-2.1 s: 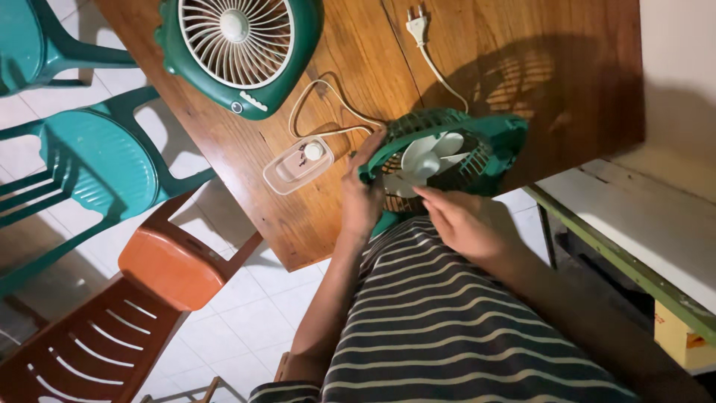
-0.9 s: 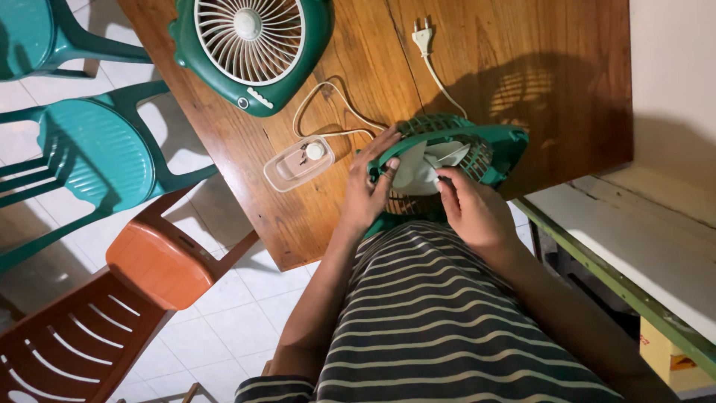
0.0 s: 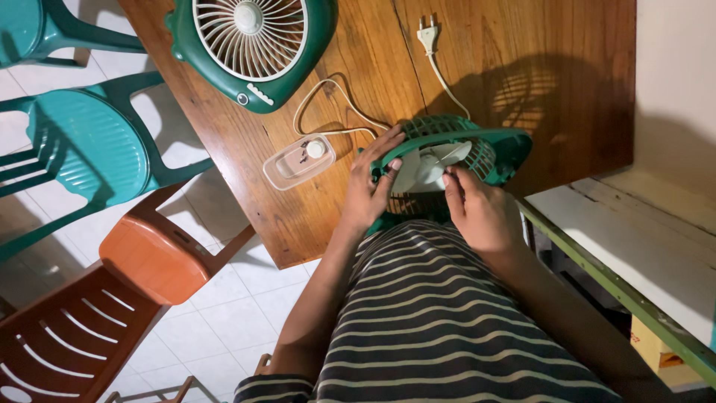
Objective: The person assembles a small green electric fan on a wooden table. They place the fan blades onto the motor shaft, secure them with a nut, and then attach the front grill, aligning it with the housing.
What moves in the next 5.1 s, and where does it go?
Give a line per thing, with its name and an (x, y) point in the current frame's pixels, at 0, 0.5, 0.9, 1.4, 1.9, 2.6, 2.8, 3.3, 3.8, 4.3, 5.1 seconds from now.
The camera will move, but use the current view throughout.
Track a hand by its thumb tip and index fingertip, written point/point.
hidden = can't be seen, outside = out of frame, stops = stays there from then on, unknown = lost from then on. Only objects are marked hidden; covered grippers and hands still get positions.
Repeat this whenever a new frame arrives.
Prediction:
green fan housing with white blades and cord: (445, 166) (446, 166) (443, 178) (440, 178) (436, 175) (449, 168) (450, 170) (451, 172) (451, 171) (448, 173) (447, 131)
small screwdriver: (445, 169) (447, 164) (443, 169) (437, 174) (427, 182) (438, 174) (437, 176) (451, 171) (448, 182) (454, 168) (456, 122)
left hand: (400, 163)/(402, 136) (397, 165)/(401, 141) (397, 168)/(400, 146) (384, 166)/(383, 148) (380, 159)/(380, 176) (401, 167)/(402, 142) (404, 168)/(407, 143) (406, 172)/(408, 149) (404, 168)/(407, 146) (396, 165)/(397, 142) (383, 119)/(383, 117)
right hand: (445, 179)/(451, 172) (446, 170)/(452, 179) (444, 173)/(455, 190) (436, 178)/(440, 181) (427, 192)/(430, 182) (436, 191)/(441, 178) (439, 192)/(440, 187) (452, 178)/(452, 176) (446, 191)/(454, 179) (453, 172)/(460, 170) (453, 133)/(457, 118)

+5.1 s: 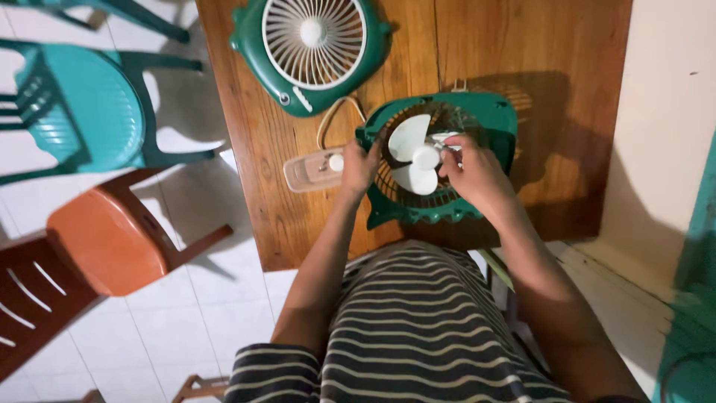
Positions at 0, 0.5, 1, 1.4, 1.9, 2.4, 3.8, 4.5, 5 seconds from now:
green fan housing with white blades and cord: (436, 157) (439, 155) (438, 156) (439, 161) (445, 171) (438, 169) (463, 201) (495, 183) (495, 185)
small screwdriver: (447, 147) (444, 156) (443, 157) (440, 151) (440, 162) (428, 175) hidden (433, 202) (442, 203)
left hand: (384, 134)/(383, 133) (387, 133)/(385, 138) (387, 138)/(384, 136) (386, 141)/(384, 139) (388, 164)/(390, 140) (377, 175)/(376, 155) (412, 180)/(409, 164) (419, 196)/(423, 151) (425, 200)/(430, 153)
right hand: (444, 155)/(448, 144) (441, 164)/(444, 151) (440, 163)/(442, 153) (444, 152)/(446, 152) (437, 172)/(444, 170) (428, 194)/(434, 178) (434, 210)/(436, 216) (438, 218)/(436, 218) (443, 210)/(442, 214)

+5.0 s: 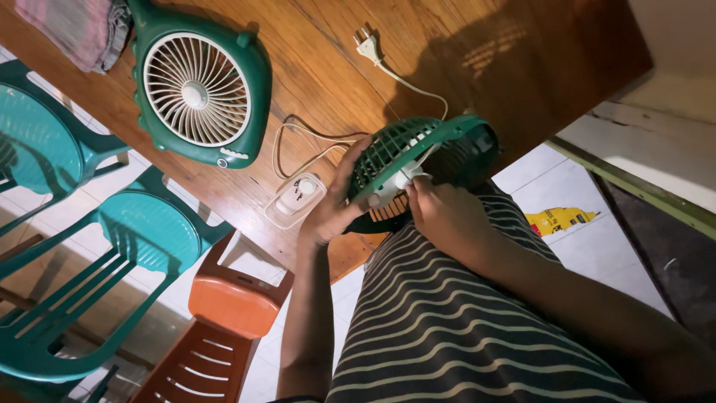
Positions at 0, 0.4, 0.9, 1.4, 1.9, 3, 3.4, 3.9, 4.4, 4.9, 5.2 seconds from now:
green fan housing with white blades and cord: (416, 170) (428, 166) (425, 170) (422, 172) (424, 171) (366, 99) (320, 115) (332, 100) (332, 100) (342, 106) (341, 105)
small screwdriver: (408, 180) (407, 178) (411, 179) (411, 179) (407, 180) (488, 6) (473, 22) outside (326, 33) (391, 36) (407, 64)
small clear plastic container with nut and screws: (294, 200) (294, 200) (294, 200) (294, 200) (294, 200) (294, 200) (294, 200) (322, 175) (307, 205) (305, 196) (305, 196)
left hand: (374, 204)/(365, 141) (380, 203)/(368, 140) (377, 198)/(368, 139) (373, 197)/(366, 138) (370, 196)/(365, 140) (327, 188)/(296, 170) (333, 139)/(292, 128) (338, 188)/(294, 174) (332, 157)/(279, 160) (342, 136)/(293, 135) (342, 137)/(295, 138)
right hand: (409, 191)/(419, 188) (406, 190)/(417, 188) (412, 190)/(423, 193) (414, 192)/(423, 188) (409, 194)/(419, 196) (437, 44)/(470, 31) (451, 31)/(454, 31) (399, 9)/outside (348, 42)/(314, 24) (393, 48)/(382, 28) (407, 71)/(398, 63)

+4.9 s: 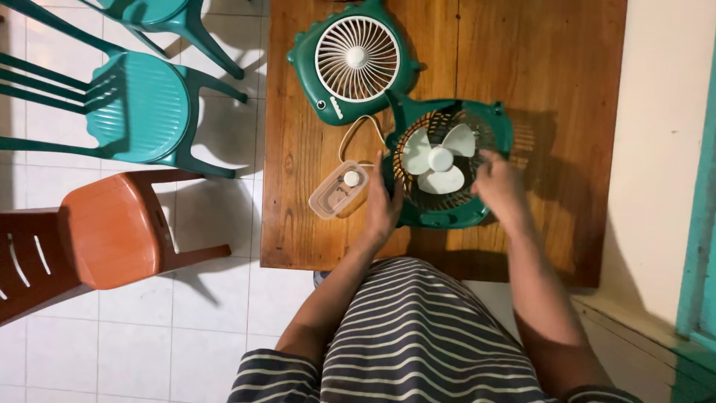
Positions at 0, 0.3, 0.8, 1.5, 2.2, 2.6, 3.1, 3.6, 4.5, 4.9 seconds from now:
small screwdriver: (481, 160) (475, 179) (474, 187) (457, 180) (458, 166) (468, 153) (466, 163) (463, 170) (461, 168) (462, 179)
right hand: (481, 165)/(476, 154) (476, 181)/(467, 175) (467, 202)/(459, 194) (462, 173)/(456, 175) (467, 153)/(459, 137) (470, 163)/(475, 131) (471, 171)/(476, 139) (466, 179)/(468, 154) (469, 182)/(478, 148) (466, 184)/(474, 159)

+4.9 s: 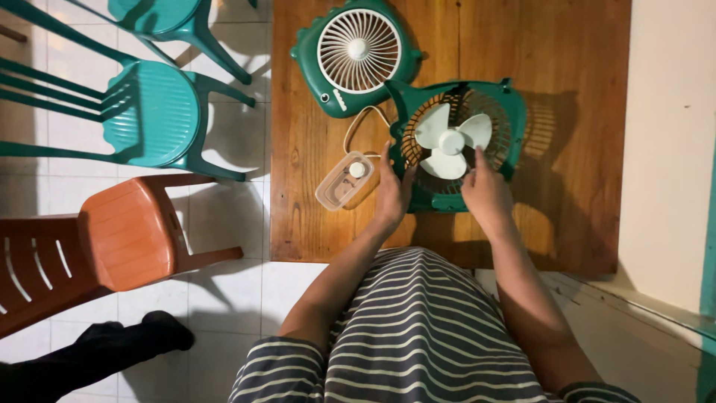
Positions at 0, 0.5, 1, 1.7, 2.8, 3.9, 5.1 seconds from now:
green fan housing with white blades and cord: (456, 143) (465, 139) (500, 119) (506, 116) (507, 119) (498, 119) (505, 110)
small screwdriver: (468, 168) (487, 158) (503, 137) (496, 131) (513, 157) (533, 181) (505, 192)
left hand: (412, 170)/(385, 146) (414, 167)/(391, 144) (432, 148)/(413, 120) (435, 150)/(420, 121) (436, 144)/(423, 112) (438, 141)/(415, 100) (417, 345)/(480, 334)
right hand: (472, 172)/(479, 148) (486, 165)/(488, 146) (508, 148)/(508, 114) (500, 148)/(506, 109) (514, 168)/(513, 147) (521, 191)/(522, 182) (461, 269)/(403, 256)

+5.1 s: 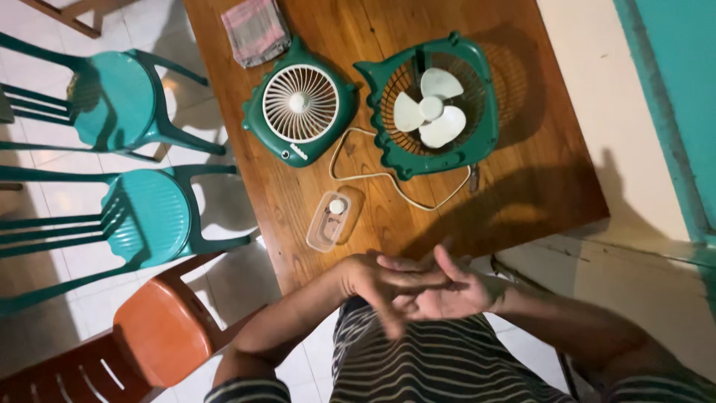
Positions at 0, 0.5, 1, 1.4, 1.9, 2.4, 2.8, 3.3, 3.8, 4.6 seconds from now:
green fan housing with white blades and cord: (433, 107) (433, 107) (436, 107) (491, 25) outside (508, 22) (465, 70) (454, 80) (440, 91) (409, 145)
left hand: (419, 344)/(469, 315) (383, 242)/(385, 210) (384, 222)/(384, 204) (401, 209)/(402, 193) (443, 167)/(438, 162) (412, 139)/(413, 126) (410, 150)/(403, 131) (436, 126)/(412, 97) (502, 165)/(475, 109) (365, 167)/(371, 162)
right hand: (441, 260)/(388, 267) (402, 232)/(400, 198) (476, 144)/(469, 142) (529, 113)/(538, 82) outside (538, 125)/(554, 97) (491, 149)/(498, 128) (490, 155)/(499, 131) (477, 164)/(477, 156) (468, 164)/(472, 153)

